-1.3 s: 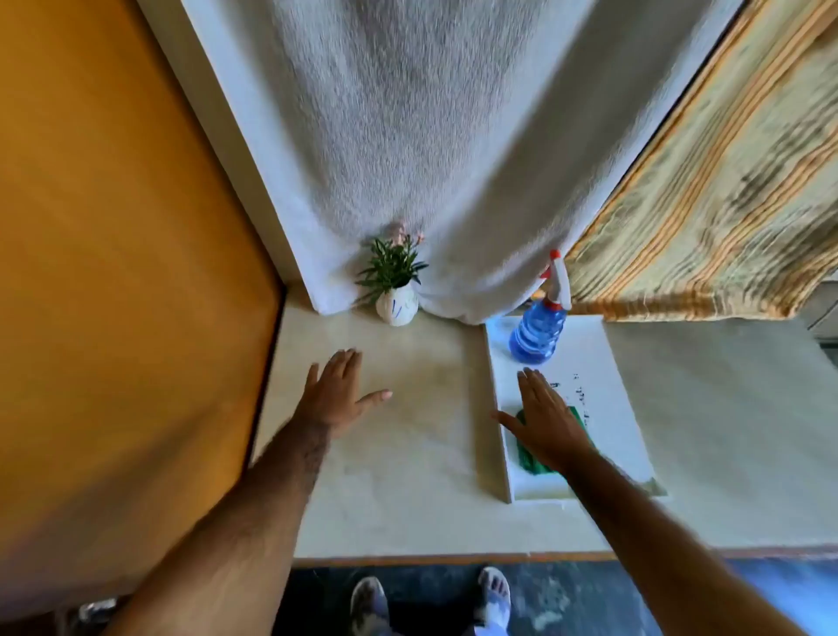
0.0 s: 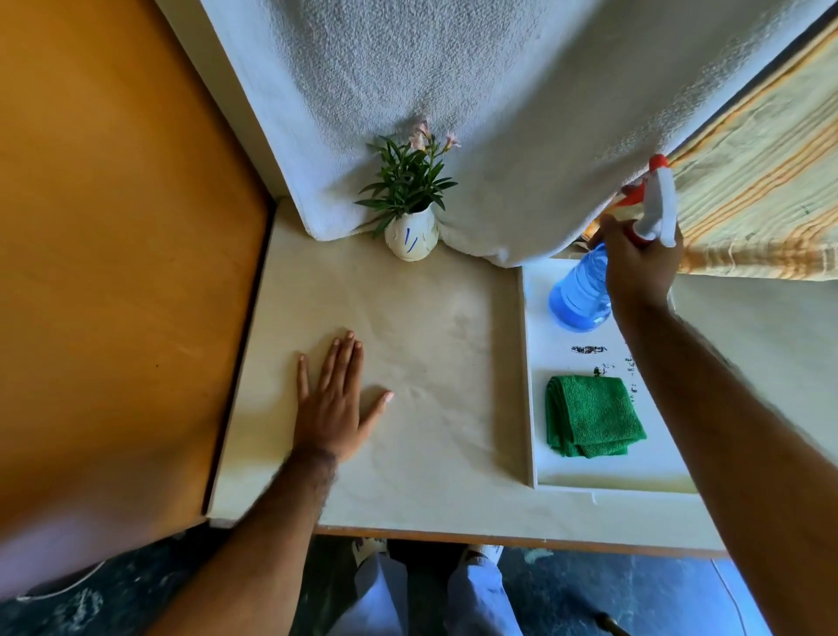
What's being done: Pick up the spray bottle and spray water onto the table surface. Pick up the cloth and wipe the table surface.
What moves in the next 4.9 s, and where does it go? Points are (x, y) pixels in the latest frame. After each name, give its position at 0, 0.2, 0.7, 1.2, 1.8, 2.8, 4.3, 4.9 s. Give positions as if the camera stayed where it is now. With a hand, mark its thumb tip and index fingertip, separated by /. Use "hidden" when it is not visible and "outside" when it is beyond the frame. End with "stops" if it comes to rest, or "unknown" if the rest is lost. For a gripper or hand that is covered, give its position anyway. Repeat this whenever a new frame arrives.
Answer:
blue spray bottle: (602, 273) (544, 292) (454, 348) (457, 346) (547, 279) (593, 281) stops
green cloth: (592, 416) (592, 416) (592, 416) (592, 416) (592, 416) (592, 416) (385, 262) (387, 263)
right hand: (610, 225)/(611, 226) (526, 244)/(529, 213) (419, 285)/(423, 290) (415, 267)/(431, 287) (558, 219)/(556, 212) (589, 294)/(637, 270) (407, 270)/(384, 255) (404, 266)/(384, 261)

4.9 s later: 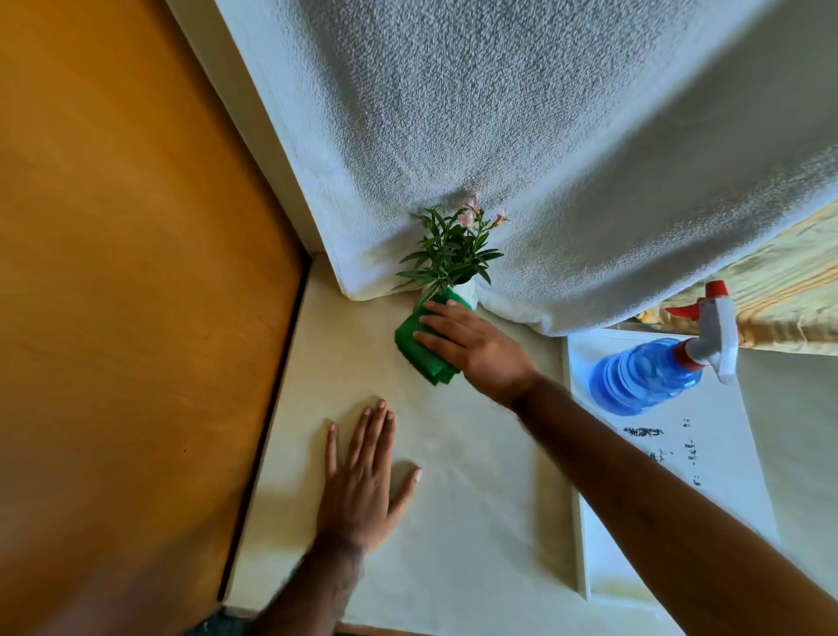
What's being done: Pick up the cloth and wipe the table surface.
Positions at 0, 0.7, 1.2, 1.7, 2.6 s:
green cloth: (429, 340) (439, 357) (447, 354) (427, 344) (574, 463)
right hand: (445, 338)/(423, 331) (463, 357)/(433, 346) (473, 359)/(444, 344) (453, 348)/(424, 339) (601, 470)/(573, 423)

